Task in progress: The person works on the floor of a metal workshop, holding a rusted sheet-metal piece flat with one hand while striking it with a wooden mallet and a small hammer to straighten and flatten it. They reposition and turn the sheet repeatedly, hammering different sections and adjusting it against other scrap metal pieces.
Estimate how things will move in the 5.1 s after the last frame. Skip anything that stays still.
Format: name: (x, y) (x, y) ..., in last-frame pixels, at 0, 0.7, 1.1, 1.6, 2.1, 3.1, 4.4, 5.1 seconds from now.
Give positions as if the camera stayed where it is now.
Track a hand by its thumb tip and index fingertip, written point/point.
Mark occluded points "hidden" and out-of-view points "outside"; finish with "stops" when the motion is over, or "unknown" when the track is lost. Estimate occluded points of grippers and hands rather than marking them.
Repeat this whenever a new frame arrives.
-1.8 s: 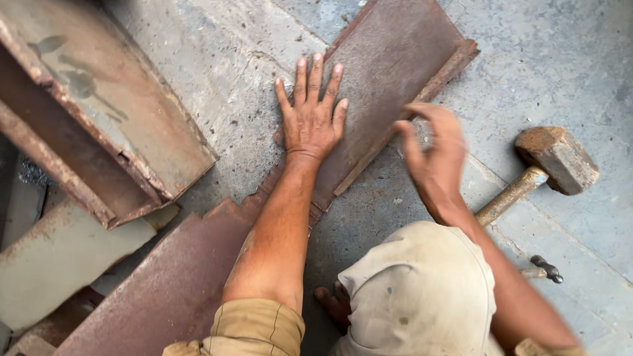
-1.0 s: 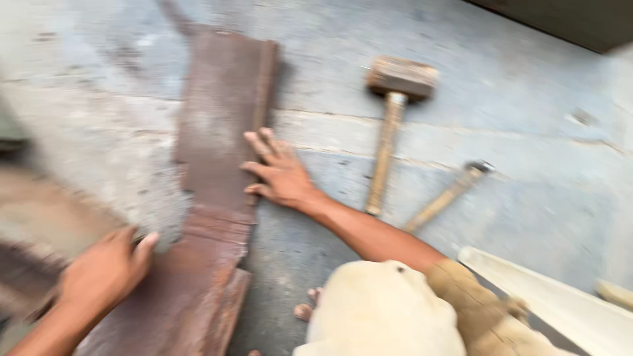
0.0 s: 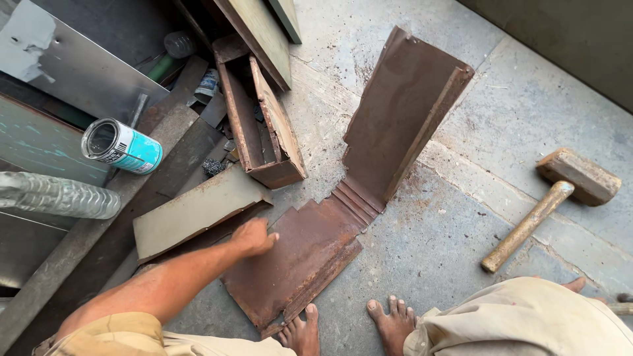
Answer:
rusty sheet-metal piece with ribbed middle: (351, 206) (361, 196) (343, 134) (346, 140) (349, 143) (350, 146) (337, 154) (334, 156)
small ball-peen hammer: (618, 308) outside (591, 178) (474, 92) (501, 98) (501, 116) (486, 130) (445, 195)
left hand: (278, 238)/(265, 227) (282, 228)/(264, 228) (289, 166)/(271, 167) (291, 177)/(282, 159) (294, 194)/(291, 164) (290, 202)/(291, 170) (277, 214)/(277, 180) (281, 212)/(278, 184)
right hand: (365, 299)/(393, 291) (364, 298)/(375, 285) (428, 244)/(434, 239) (455, 145)/(457, 150) (467, 137)/(472, 135) (465, 157)/(470, 162) (460, 178)/(465, 185) (448, 231)/(454, 247)

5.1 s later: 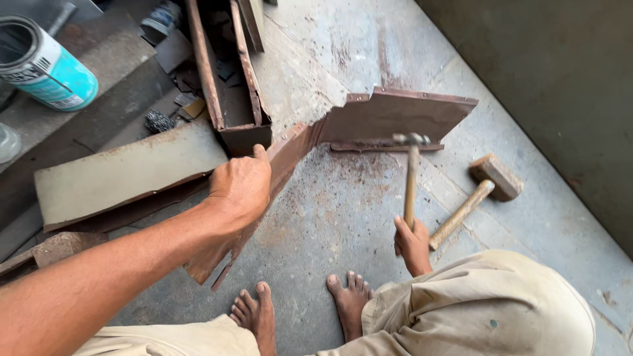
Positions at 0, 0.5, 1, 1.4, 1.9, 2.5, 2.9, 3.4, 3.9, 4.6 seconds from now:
rusty sheet-metal piece with ribbed middle: (316, 132) (320, 109) (343, 63) (353, 59) (355, 43) (342, 50) (341, 52) (339, 56) (337, 63) (337, 61)
large block-headed mallet: (486, 188) (486, 188) (498, 176) (552, 33) (478, 4) (468, 30) (449, 30) (429, 50) (433, 51) (435, 70)
small ball-peen hammer: (410, 183) (400, 230) stops
left hand: (255, 181)/(254, 150) (294, 138)/(285, 139) (325, 77)/(322, 59) (341, 58)/(335, 58) (352, 81)/(343, 74) (316, 83)/(307, 65) (311, 90)/(302, 60) (309, 104)/(296, 65) (303, 122)/(290, 88) (301, 94)/(287, 78)
right hand: (401, 216)/(404, 230) (323, 272)/(349, 266) (460, 178)/(461, 184) (509, 109)/(510, 115) (448, 32)/(459, 41) (449, 33)/(457, 41) (442, 66)/(460, 70) (437, 105)/(446, 109) (442, 114)/(452, 113) (440, 126)/(451, 125)

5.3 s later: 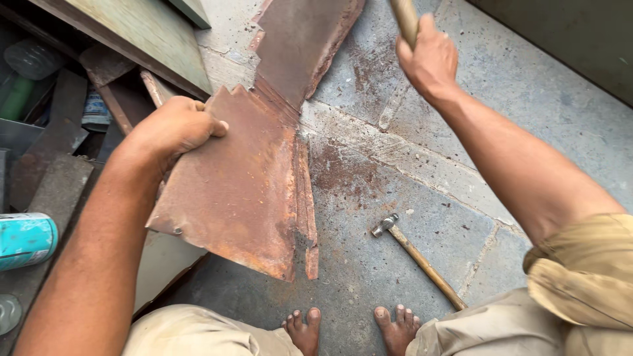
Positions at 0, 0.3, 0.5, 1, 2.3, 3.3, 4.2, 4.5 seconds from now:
rusty sheet-metal piece with ribbed middle: (277, 99) (277, 86) (301, 91) (305, 84) (316, 89) (333, 141) (326, 154) (323, 152)
large block-headed mallet: (404, 12) (393, 1) outside (370, 10) (384, 19) (475, 7) outside outside
left hand: (225, 128)/(226, 131) (236, 110)/(237, 114) (255, 100)/(258, 105) (247, 108)/(250, 114) (254, 122)/(261, 131) (274, 200)/(284, 209) (267, 225)/(280, 233) (270, 224)/(280, 228)
right hand: (402, 42)/(419, 35) (398, 55)/(409, 55) outside (403, 88)/(411, 81) (415, 98)/(417, 92) outside/(463, 4) outside (383, 72)/(386, 60)

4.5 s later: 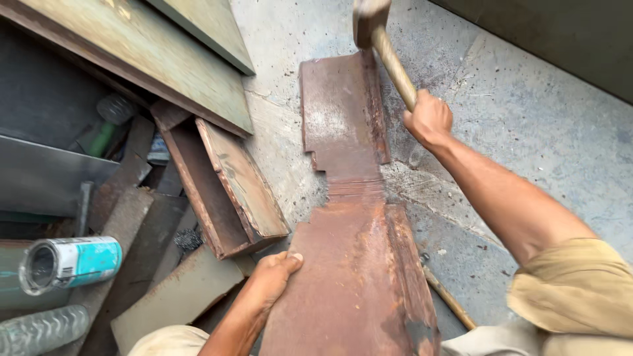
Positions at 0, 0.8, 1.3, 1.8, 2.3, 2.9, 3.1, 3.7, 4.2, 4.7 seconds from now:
rusty sheet-metal piece with ribbed middle: (354, 190) (356, 176) (359, 170) (364, 166) (330, 140) (339, 93) (341, 92) (345, 114) (356, 179) (362, 173)
large block-headed mallet: (380, 40) (450, 30) (394, 42) (391, 113) (423, 121) (441, 108) (440, 108) (448, 108) (494, 156) (347, 160)
left hand: (301, 257)/(311, 262) (307, 235)/(318, 240) (309, 230)/(320, 238) (311, 221)/(320, 233) (283, 180)/(287, 177) (377, 208)/(370, 170) (380, 210)/(373, 173) (352, 215)/(352, 164) (346, 236)/(352, 172) (352, 225)/(350, 181)
right hand: (416, 110)/(420, 99) (442, 85)/(446, 80) (446, 144)/(446, 138) (468, 184)/(470, 181) (487, 189)/(480, 181) (473, 189)/(473, 179) (475, 194)/(475, 182) (460, 157)/(473, 170) (487, 223)/(510, 222) (448, 253)/(477, 237)

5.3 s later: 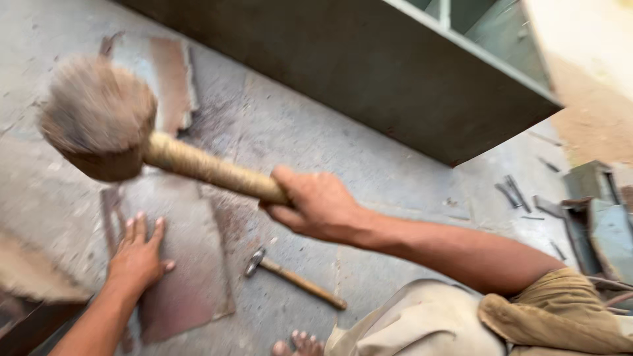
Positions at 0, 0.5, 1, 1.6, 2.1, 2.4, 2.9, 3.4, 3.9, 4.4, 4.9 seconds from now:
rusty sheet-metal piece with ribbed middle: (163, 193) (130, 178) (138, 176) (143, 200) (123, 215) (155, 258) (157, 242) (186, 251) (160, 239) (164, 227) (151, 229)
large block-headed mallet: (158, 150) (196, 196) (219, 183) (285, 161) (190, 255) (102, 249) (140, 239) (138, 242) (210, 267) (248, 242) (279, 231)
left hand: (173, 265)/(161, 217) (169, 271)/(156, 221) (229, 274)/(196, 261) (166, 319)/(175, 266) (156, 347)/(165, 270) (157, 345)/(161, 276) (165, 340)/(168, 278) (169, 340)/(175, 280) (167, 341)/(179, 280) (165, 342)/(177, 281) (125, 354)/(149, 289)
right hand: (275, 211)/(290, 196) (282, 221)/(298, 205) (275, 226)/(288, 218) (278, 213)/(290, 203) (273, 268)/(290, 248) (239, 285)/(255, 262) (229, 284)/(245, 252) (258, 273)/(274, 246) (289, 283)/(303, 263) (301, 268)/(305, 259) (290, 265)/(295, 259)

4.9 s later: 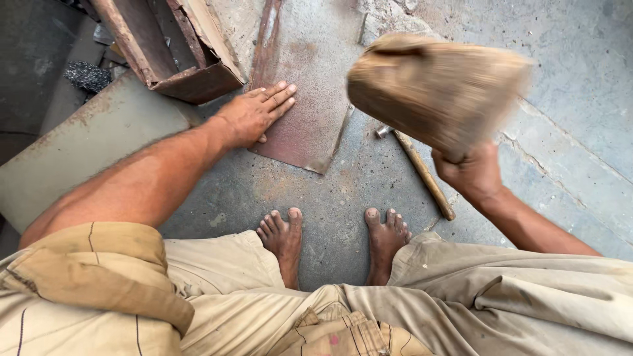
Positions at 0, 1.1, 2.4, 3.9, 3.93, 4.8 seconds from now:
rusty sheet-metal piece with ribbed middle: (316, 35) outside outside (327, 69) (327, 73) (338, 73)
large block-headed mallet: (445, 104) (442, 8) (425, 24) (451, 36) stops
small ball-peen hammer: (422, 170) (422, 170) (422, 170) (365, 122) (359, 108) (358, 120)
left hand: (262, 142)/(294, 98) (265, 143)/(302, 68) (265, 140)/(302, 67) (276, 156)/(306, 77) (277, 158)/(307, 78) (277, 156)/(312, 83)
right hand: (435, 148)/(444, 144) (461, 103)/(466, 98) (436, 110)/(443, 103) (399, 116)/(390, 108) (404, 114)/(396, 107) (392, 125)/(383, 114)

